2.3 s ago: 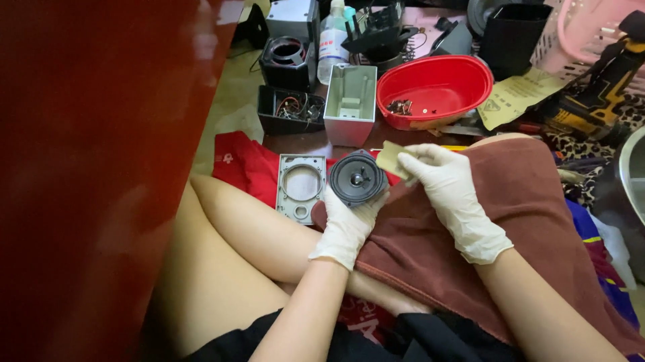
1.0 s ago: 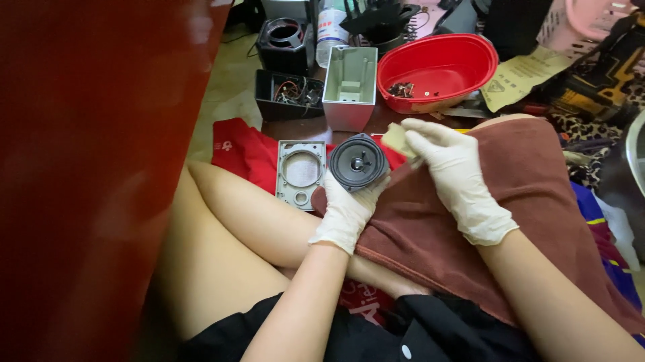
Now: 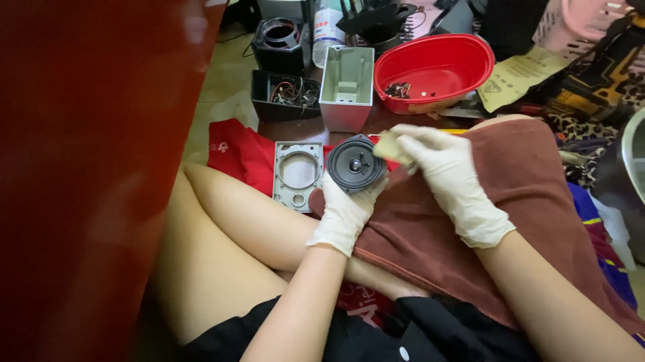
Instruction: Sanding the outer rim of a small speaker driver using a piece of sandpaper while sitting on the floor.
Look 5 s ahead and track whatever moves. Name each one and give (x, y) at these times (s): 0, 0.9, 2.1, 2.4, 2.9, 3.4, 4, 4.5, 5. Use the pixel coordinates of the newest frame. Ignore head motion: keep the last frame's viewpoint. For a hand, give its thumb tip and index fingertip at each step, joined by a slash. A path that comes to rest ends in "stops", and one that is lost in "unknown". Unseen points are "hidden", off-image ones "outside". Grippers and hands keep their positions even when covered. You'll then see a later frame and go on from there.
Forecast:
piece of tan sandpaper: (391, 148) (390, 148) (386, 158) (387, 157) (390, 155) (387, 155) (406, 140) (400, 147) (399, 145)
right hand: (397, 141)/(397, 127) (399, 139)/(397, 127) (391, 149)/(390, 136) (395, 149)/(393, 137) (397, 146)/(395, 133) (392, 147)/(390, 135) (416, 129)/(412, 118) (411, 136)/(405, 127) (407, 134)/(406, 125)

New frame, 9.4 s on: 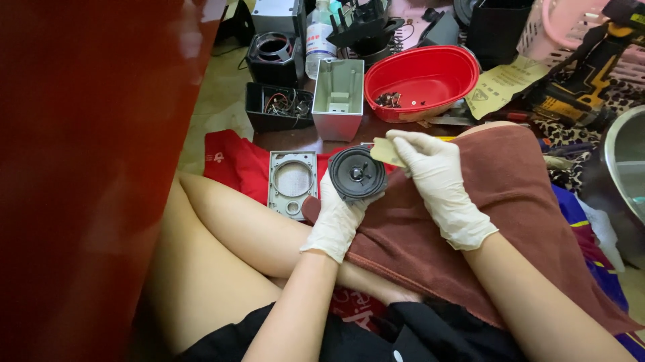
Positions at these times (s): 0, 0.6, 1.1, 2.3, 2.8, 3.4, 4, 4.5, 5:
small black speaker driver: (357, 174) (358, 172) (378, 173) (383, 176) stops
piece of tan sandpaper: (387, 152) (387, 152) (399, 136) (383, 154) (382, 154) (383, 155) (384, 152) (386, 166) (388, 160)
left hand: (330, 156)/(353, 161) (331, 156)/(354, 161) (376, 158)/(365, 146) (399, 183)/(378, 150) (399, 178)/(379, 151) stops
right hand: (397, 139)/(394, 130) (398, 140)/(393, 132) (408, 133)/(415, 112) (376, 151)/(368, 145) (376, 152)/(367, 140) (375, 155)/(370, 142) (377, 142)/(381, 136) (377, 160)/(377, 150) (377, 151)/(379, 142)

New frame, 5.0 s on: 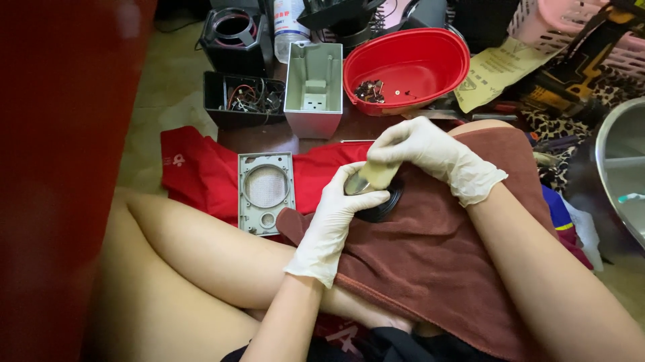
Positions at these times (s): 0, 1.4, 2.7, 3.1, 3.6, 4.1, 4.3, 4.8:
piece of tan sandpaper: (379, 173) (380, 172) (388, 171) (387, 170) (390, 166) (387, 176) (386, 176) (384, 161)
right hand: (368, 163)/(369, 151) (369, 167)/(373, 156) (375, 165)/(380, 154) (376, 160)/(379, 150) (379, 155)/(383, 148) (384, 165)/(381, 161) (383, 163)/(380, 160) (384, 146)/(381, 149)

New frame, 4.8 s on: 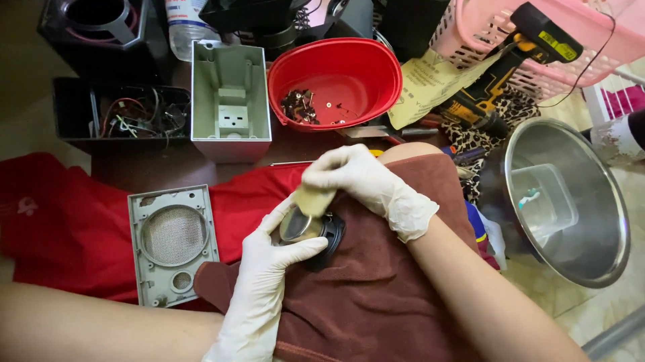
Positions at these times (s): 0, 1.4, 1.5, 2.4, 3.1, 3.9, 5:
small black speaker driver: (311, 234) (313, 235) (313, 235) (286, 247) (252, 218) (282, 218) (291, 219)
piece of tan sandpaper: (313, 198) (299, 208) (301, 200) (273, 221) (301, 152) (286, 192) (309, 188)
left hand: (321, 250)/(300, 200) (319, 254)/(284, 192) (318, 253)/(282, 192) (294, 265)/(267, 204) (284, 241)/(240, 176) (296, 247)/(260, 173) (288, 237)/(283, 220)
right hand: (312, 181)/(309, 182) (301, 193)/(296, 193) (301, 185)/(298, 186) (273, 208)/(271, 208) (308, 148)/(309, 136) (289, 193)/(292, 168) (317, 178)/(312, 165)

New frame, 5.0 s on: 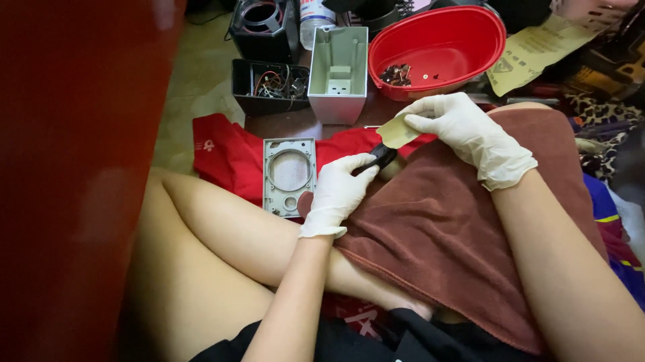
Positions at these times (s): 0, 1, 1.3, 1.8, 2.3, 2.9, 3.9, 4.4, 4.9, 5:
piece of tan sandpaper: (397, 131) (389, 129) (391, 119) (384, 135) (381, 142) (382, 143) (391, 118) (393, 117) (386, 129) (382, 141)
left hand: (377, 172)/(375, 160) (354, 143)/(362, 150) (357, 142)/(363, 152) (357, 141)/(363, 152) (356, 140)/(363, 152) (357, 141)/(362, 152) (353, 142)/(359, 147) (373, 136)/(370, 149) (363, 134)/(359, 150) (362, 134)/(358, 148)
right hand: (403, 121)/(401, 113) (392, 121)/(399, 107) (398, 109)/(402, 100) (388, 125)/(394, 112) (384, 132)/(386, 117) (384, 133)/(386, 119) (400, 108)/(404, 101) (401, 105)/(405, 97) (394, 118)/(393, 110) (388, 131)/(388, 122)

